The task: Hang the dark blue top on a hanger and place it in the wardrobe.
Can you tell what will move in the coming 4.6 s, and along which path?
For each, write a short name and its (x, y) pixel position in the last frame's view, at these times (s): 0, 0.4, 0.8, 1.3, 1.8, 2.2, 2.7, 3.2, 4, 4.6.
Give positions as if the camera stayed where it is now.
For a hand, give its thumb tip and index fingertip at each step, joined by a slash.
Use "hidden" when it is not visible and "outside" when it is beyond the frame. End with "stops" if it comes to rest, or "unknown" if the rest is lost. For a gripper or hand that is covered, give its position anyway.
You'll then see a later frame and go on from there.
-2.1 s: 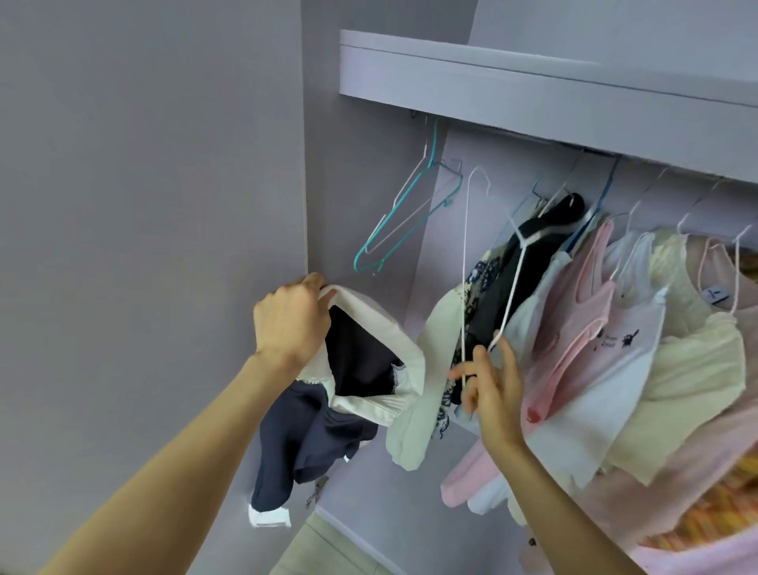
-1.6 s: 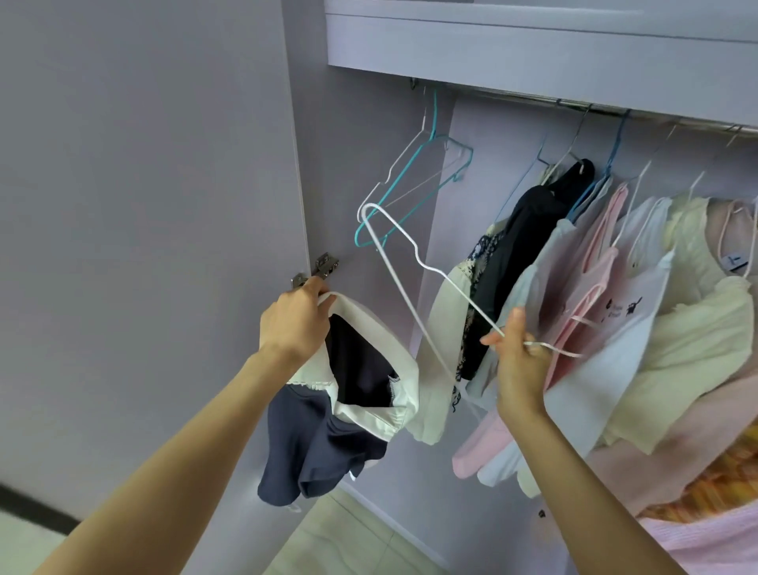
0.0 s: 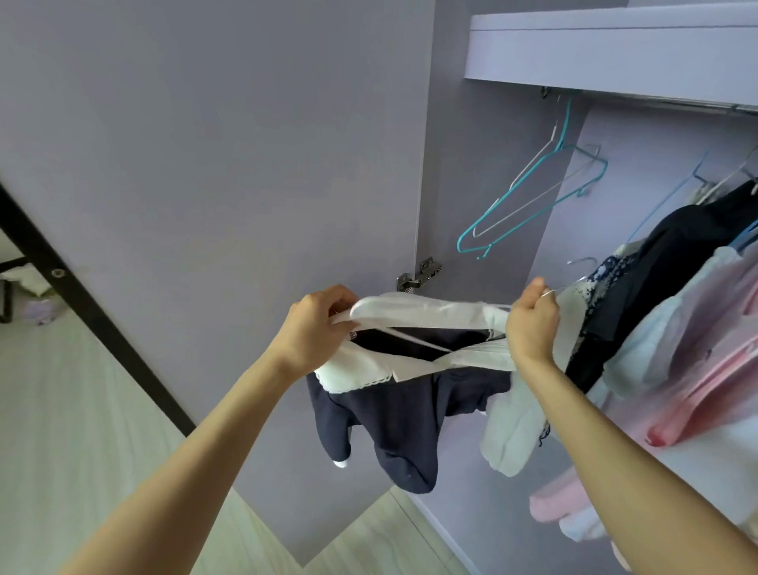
dark blue top with white collar: (400, 391) (393, 405) (366, 400) (398, 386) (436, 409) (415, 431) (414, 420) (393, 399) (438, 459) (556, 458)
white wire hanger: (456, 332) (445, 330) (434, 309) (458, 325) (471, 323) (463, 345) (438, 331) (400, 312) (478, 370) (586, 381)
left hand: (353, 316)/(362, 310) (334, 308)/(346, 309) (395, 276)/(403, 273) (336, 289)/(343, 291) (393, 339)/(388, 297) (414, 340)/(421, 355) (372, 370)/(392, 352) (341, 312)/(359, 309) (418, 353)/(411, 325) (437, 339)/(437, 294)
right hand: (543, 280)/(520, 300) (513, 300)/(492, 322) (473, 319)/(454, 336) (475, 289)/(467, 300) (473, 292)/(465, 298) (465, 327)/(465, 315) (502, 330)/(494, 335) (541, 336)/(544, 345) (475, 336)/(464, 347) (572, 345)/(569, 346)

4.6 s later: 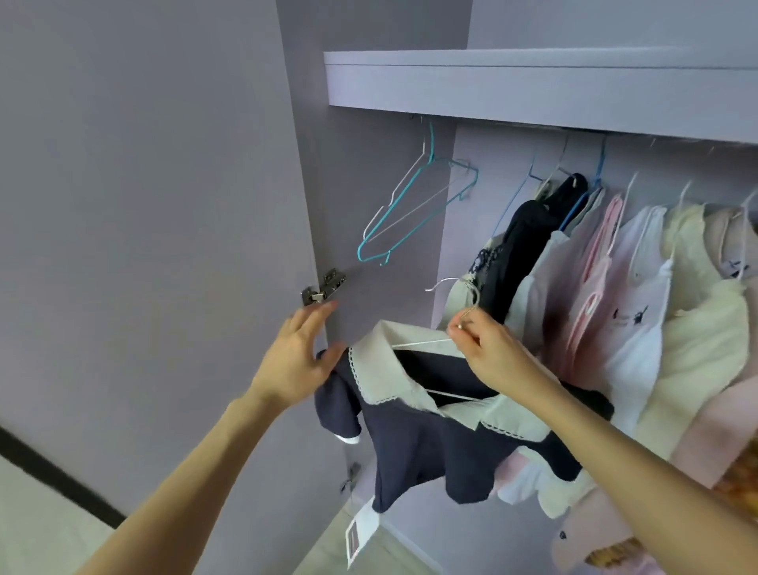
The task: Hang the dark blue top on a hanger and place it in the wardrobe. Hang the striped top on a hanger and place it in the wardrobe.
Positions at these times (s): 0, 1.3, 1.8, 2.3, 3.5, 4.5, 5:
dark blue top with white collar: (444, 427) (419, 408) (400, 321) (438, 283) (448, 268) stops
white wire hanger: (448, 353) (416, 275) (419, 208) (472, 172) (491, 183) stops
left hand: (338, 343)/(333, 302) (407, 262)/(421, 260) (377, 166)/(392, 109) (402, 159)/(415, 94) (274, 402)/(274, 365) unknown
right hand: (449, 327)/(449, 328) (436, 327)/(440, 297) (423, 252)/(463, 217) (464, 211)/(495, 175) (346, 386)/(337, 370) unknown

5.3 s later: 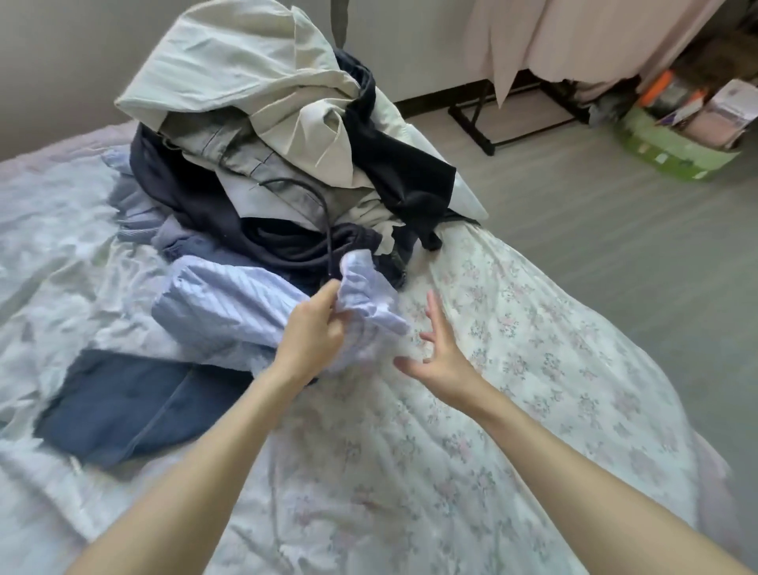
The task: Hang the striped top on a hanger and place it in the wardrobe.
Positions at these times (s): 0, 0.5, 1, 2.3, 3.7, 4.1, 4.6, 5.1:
light blue striped garment: (278, 311) outside hidden hidden hidden hidden hidden hidden
left hand: (347, 310)/(345, 311) outside/(570, 566) outside unknown
right hand: (390, 356)/(417, 289) (653, 477)/(627, 482) unknown

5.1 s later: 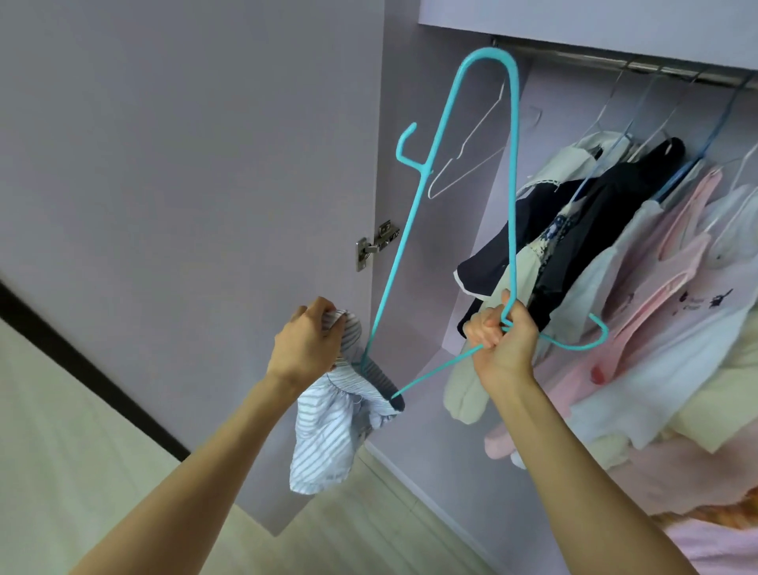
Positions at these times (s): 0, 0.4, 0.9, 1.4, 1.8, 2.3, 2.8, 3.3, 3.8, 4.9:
light blue striped garment: (335, 409) (381, 392) (366, 381) (403, 422) (375, 414) (484, 446) (440, 329) (440, 246) (474, 220) (438, 307)
teal plastic hanger: (456, 249) (409, 314) (430, 339) (421, 353) (393, 333) (431, 335) (465, 187) (507, 111) (553, 111) hidden
left hand: (339, 313)/(335, 314) (296, 276)/(300, 277) (258, 305)/(262, 311) (335, 386)/(321, 324) (321, 346)/(318, 342) (378, 302)/(385, 290) (395, 223)/(405, 201) (417, 144)/(429, 98) (481, 92)/outside (180, 509)/(174, 474)
right hand: (500, 294)/(503, 333) (456, 326)/(460, 346) (454, 320)/(463, 349) (418, 313)/(430, 348) (448, 348)/(440, 316) (532, 355)/(554, 365) (482, 265)/(472, 279) (489, 173)/(473, 179) (514, 157)/(514, 163) (272, 448)/(251, 462)

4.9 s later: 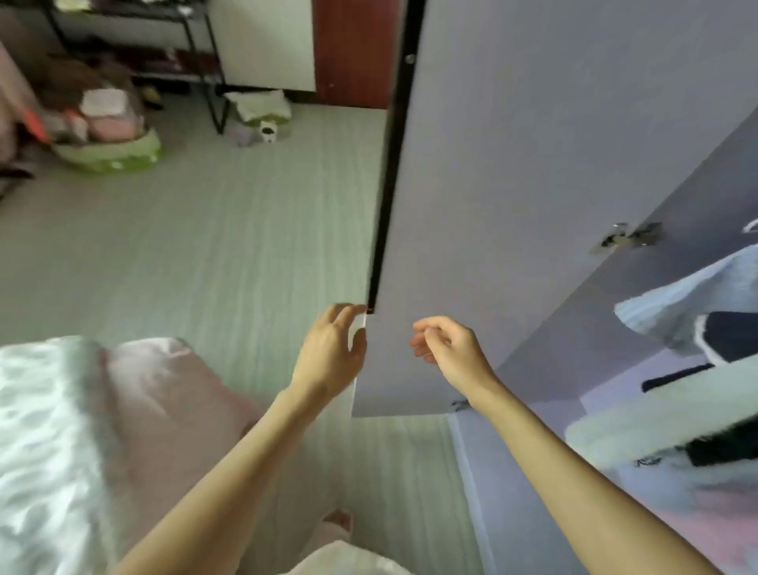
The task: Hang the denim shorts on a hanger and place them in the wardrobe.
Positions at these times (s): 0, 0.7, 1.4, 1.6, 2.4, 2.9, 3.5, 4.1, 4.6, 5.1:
frayed blue denim garment: hidden outside outside outside outside outside (279, 444) (569, 474) (607, 374) (573, 268)
left hand: (360, 327)/(364, 304) outside outside outside outside (25, 494)/outside (346, 373)/(344, 381) (536, 329)/(549, 336) (569, 280)/(557, 284) (690, 162)/(678, 168)
right hand: (432, 334)/(414, 333) outside outside outside outside (167, 433)/(146, 421) (468, 428)/(455, 405) (548, 366)/(551, 363) outside/(744, 293) outside/(749, 244)

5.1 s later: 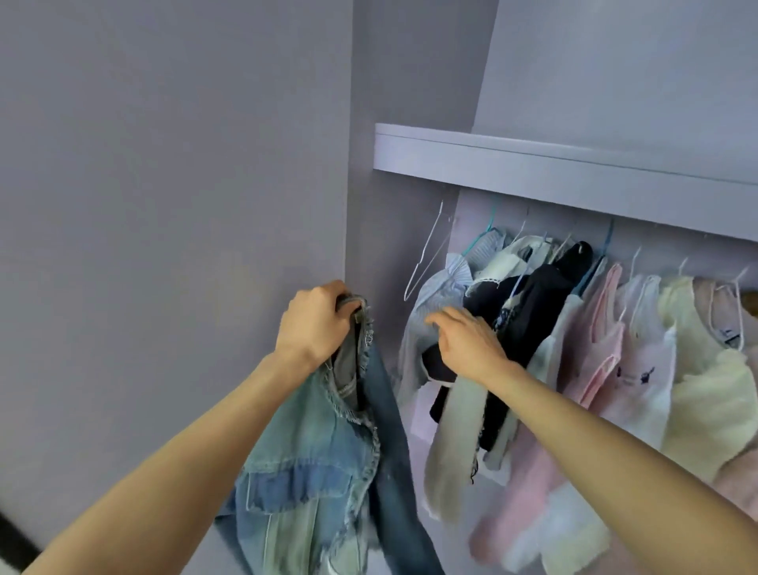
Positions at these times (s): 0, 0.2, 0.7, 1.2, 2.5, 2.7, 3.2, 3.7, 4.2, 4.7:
dark blue top with white collar: (483, 302) (483, 302) (522, 312) (568, 336) (554, 344) stops
light blue striped garment: (432, 308) (432, 308) (487, 318) (533, 334) (523, 325) stops
teal plastic hanger: (483, 235) (483, 235) (534, 241) (577, 254) (567, 250) stops
frayed blue denim garment: (326, 456) (335, 417) (373, 409) (371, 427) (341, 459) (338, 499) (332, 567) (377, 546) (400, 533) (408, 542)
white wire hanger: (428, 255) (428, 255) (428, 255) (428, 255) (456, 310) (475, 421) (441, 420) (387, 528) (453, 481) (448, 447)
left hand: (353, 295)/(351, 299) (356, 276)/(353, 279) (389, 293)/(384, 296) (385, 301)/(381, 303) (353, 338)/(348, 338) (361, 375)/(360, 374) (355, 399)/(360, 408) (395, 404)/(396, 409) (285, 450)/(301, 428) (368, 498)/(355, 472)
right hand: (442, 331)/(424, 313) (432, 309)/(409, 286) (521, 359)/(507, 350) (541, 364)/(514, 351) (423, 373)/(424, 351) (456, 393)/(463, 408) (503, 406)/(510, 446) (406, 435)/(420, 453) (477, 403)/(501, 420) (464, 393)/(471, 411)

